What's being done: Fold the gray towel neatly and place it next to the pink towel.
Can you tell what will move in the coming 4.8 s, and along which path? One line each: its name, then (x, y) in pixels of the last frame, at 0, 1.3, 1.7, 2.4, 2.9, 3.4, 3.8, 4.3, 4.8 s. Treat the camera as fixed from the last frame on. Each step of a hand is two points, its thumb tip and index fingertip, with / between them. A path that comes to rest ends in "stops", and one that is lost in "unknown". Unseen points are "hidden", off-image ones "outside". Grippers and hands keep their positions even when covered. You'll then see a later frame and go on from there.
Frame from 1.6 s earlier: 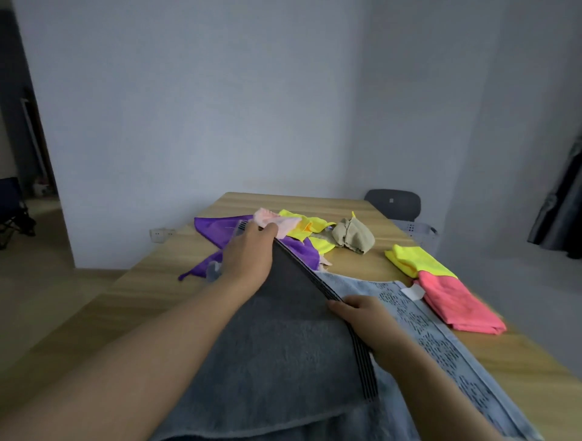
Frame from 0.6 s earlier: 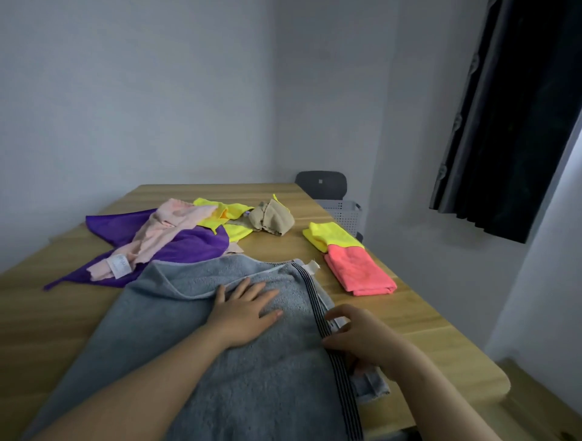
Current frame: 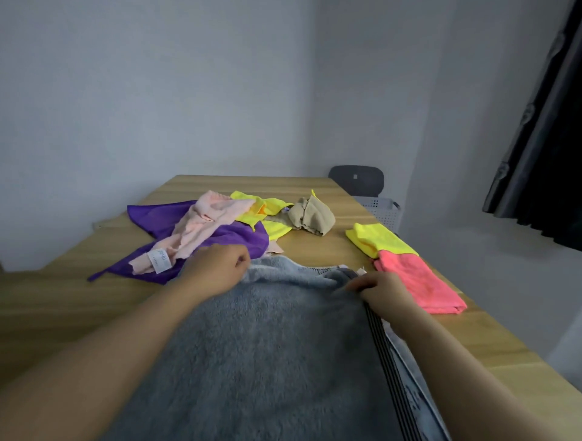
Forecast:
gray towel with dark stripes: (273, 350) (301, 348) (275, 352) (278, 352) (276, 361) (273, 390) (273, 380) (274, 353) (278, 316)
left hand: (245, 257)/(246, 264) (298, 318)/(286, 287) (256, 333)/(252, 294) (245, 322)/(242, 288) (222, 364)/(232, 359) outside/(200, 434) outside (127, 363)/(138, 364) (133, 278)/(144, 286)
right hand: (365, 297)/(342, 290) (418, 320)/(425, 325) (378, 325)/(391, 334) (386, 306)/(387, 288) (330, 348)/(326, 340) outside/(322, 392) outside/(325, 406) (424, 404)/(415, 396) (397, 293)/(394, 305)

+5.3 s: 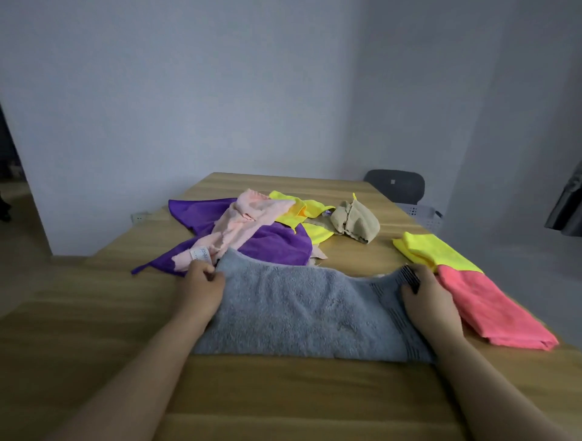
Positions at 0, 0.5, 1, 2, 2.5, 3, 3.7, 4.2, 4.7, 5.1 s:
gray towel with dark stripes: (311, 311) (312, 313) (303, 331) (285, 334) (240, 339) (225, 333) (253, 267) (339, 377) (329, 348) (398, 250)
left hand: (219, 270)/(214, 276) (230, 274)/(230, 280) (199, 305)/(189, 267) (185, 373)/(188, 318) (181, 306)/(199, 321) (176, 321)/(186, 323) (246, 216)/(243, 155) (318, 312)/(323, 298) (282, 310)/(276, 280) (315, 300)/(318, 269)
right hand: (407, 283)/(408, 267) (385, 290)/(392, 266) (373, 321)/(374, 308) (399, 335)/(428, 348) (293, 235)/(315, 216) (154, 379)/(174, 365) (379, 337)/(381, 320) (422, 335)/(419, 331) (359, 323)/(370, 315) (426, 225)/(427, 212)

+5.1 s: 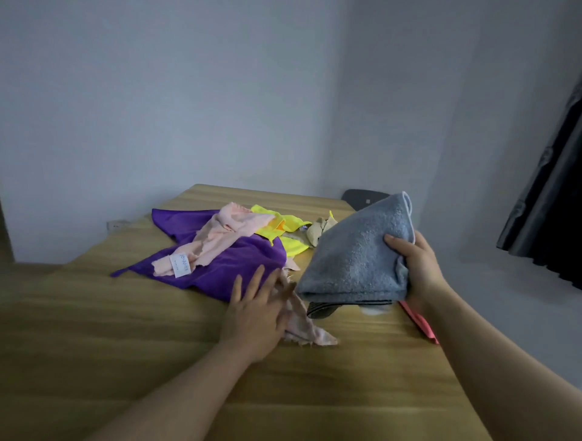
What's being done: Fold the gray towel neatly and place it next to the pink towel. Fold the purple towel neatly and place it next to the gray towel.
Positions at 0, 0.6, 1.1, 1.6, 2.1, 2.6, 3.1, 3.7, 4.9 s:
gray towel with dark stripes: (359, 259) (350, 280) (348, 264) stops
purple towel with loop: (227, 266) (227, 266) (227, 266) (227, 266) (227, 266) (229, 262) (247, 236) (257, 288) (296, 282)
light pink cloth with white tag: (216, 236) (216, 236) (216, 236) (216, 236) (216, 236) (216, 236) (227, 221) (234, 247) (220, 245)
pale pink frayed cloth: (300, 318) (300, 318) (300, 318) (300, 318) (300, 318) (282, 291) (268, 283) (289, 300) hidden
left hand: (288, 303)/(292, 276) (278, 288)/(272, 280) (273, 282)/(269, 273) (271, 280)/(275, 269) (242, 304)/(252, 286) (258, 285)/(251, 281) (242, 225)/(252, 234) (221, 279)/(232, 281) (269, 293)/(272, 237)
right hand: (382, 239)/(383, 228) (315, 282)/(325, 274) (324, 263)/(330, 259) (325, 281)/(329, 270) (288, 312)/(292, 303) (294, 306)/(297, 294) (296, 305)/(298, 291) (274, 304)/(289, 260) (314, 275)/(314, 264)

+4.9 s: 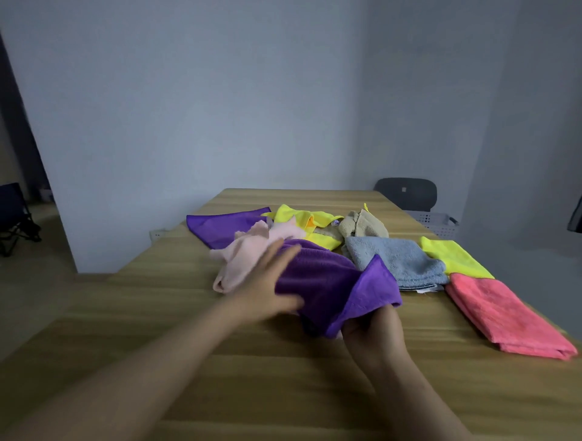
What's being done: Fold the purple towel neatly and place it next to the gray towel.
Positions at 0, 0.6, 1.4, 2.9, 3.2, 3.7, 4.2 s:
purple towel with loop: (332, 286) (307, 302) (286, 300) (218, 432) (224, 433) (242, 419) (270, 343)
pale pink frayed cloth: hidden (304, 303) (304, 303) (304, 303) (304, 303) (304, 303) (306, 263)
left hand: (303, 303)/(302, 241) (282, 316)/(292, 308) (222, 322)/(246, 300) (185, 346)/(164, 348) (218, 370)/(194, 337) (234, 362)/(228, 315) (277, 290)/(262, 254)
right hand: (352, 281)/(351, 268) (320, 312)/(315, 303) (320, 354)/(320, 330) (280, 386)/(304, 425) (280, 390)/(287, 389) (295, 349)/(311, 311) (295, 291)/(307, 269)

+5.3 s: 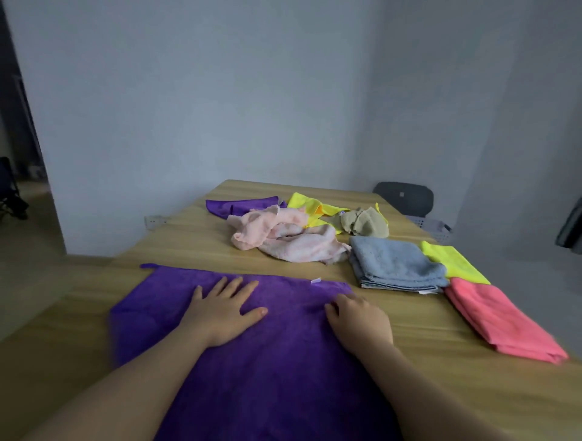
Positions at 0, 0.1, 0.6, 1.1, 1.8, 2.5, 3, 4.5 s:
purple towel with loop: (268, 350) (271, 362) (304, 398) (307, 395) (318, 378) (302, 384) (304, 380) (300, 373)
left hand: (264, 306)/(255, 276) (266, 321)/(259, 291) (311, 355)/(296, 317) (256, 355)/(248, 317) (245, 359)/(247, 343) (220, 347)/(181, 399) (262, 377)/(256, 331) (254, 340)/(248, 314)
right hand: (327, 300)/(334, 306) (330, 313)/(340, 319) (343, 357)/(353, 325) (302, 350)/(314, 320) (313, 332)/(325, 307) (312, 331)/(324, 307) (345, 324)/(353, 301) (403, 337)/(383, 316)

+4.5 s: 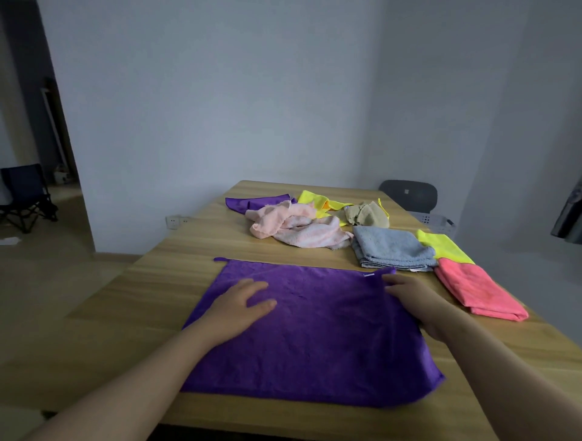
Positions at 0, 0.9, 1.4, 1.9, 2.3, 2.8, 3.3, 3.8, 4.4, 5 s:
purple towel with loop: (309, 326) (251, 321) (294, 315) (294, 315) (294, 315) (294, 315) (294, 315) (294, 315) (294, 315) (296, 306)
left hand: (273, 297)/(267, 281) (198, 271)/(209, 269) (238, 295)/(246, 290) (254, 305)/(258, 279) (252, 345)/(267, 311) (248, 383)/(264, 331) (262, 287)/(270, 275) (281, 292)/(272, 269) (264, 317)/(277, 293) (254, 351)/(255, 346)
right hand: (389, 295)/(375, 282) (234, 258)/(228, 257) (276, 294)/(272, 291) (324, 303)/(332, 273) (322, 335)/(319, 306) (332, 384)/(318, 350) (327, 287)/(322, 282) (304, 289)/(314, 271) (334, 315)/(325, 313) (346, 360)/(343, 351)

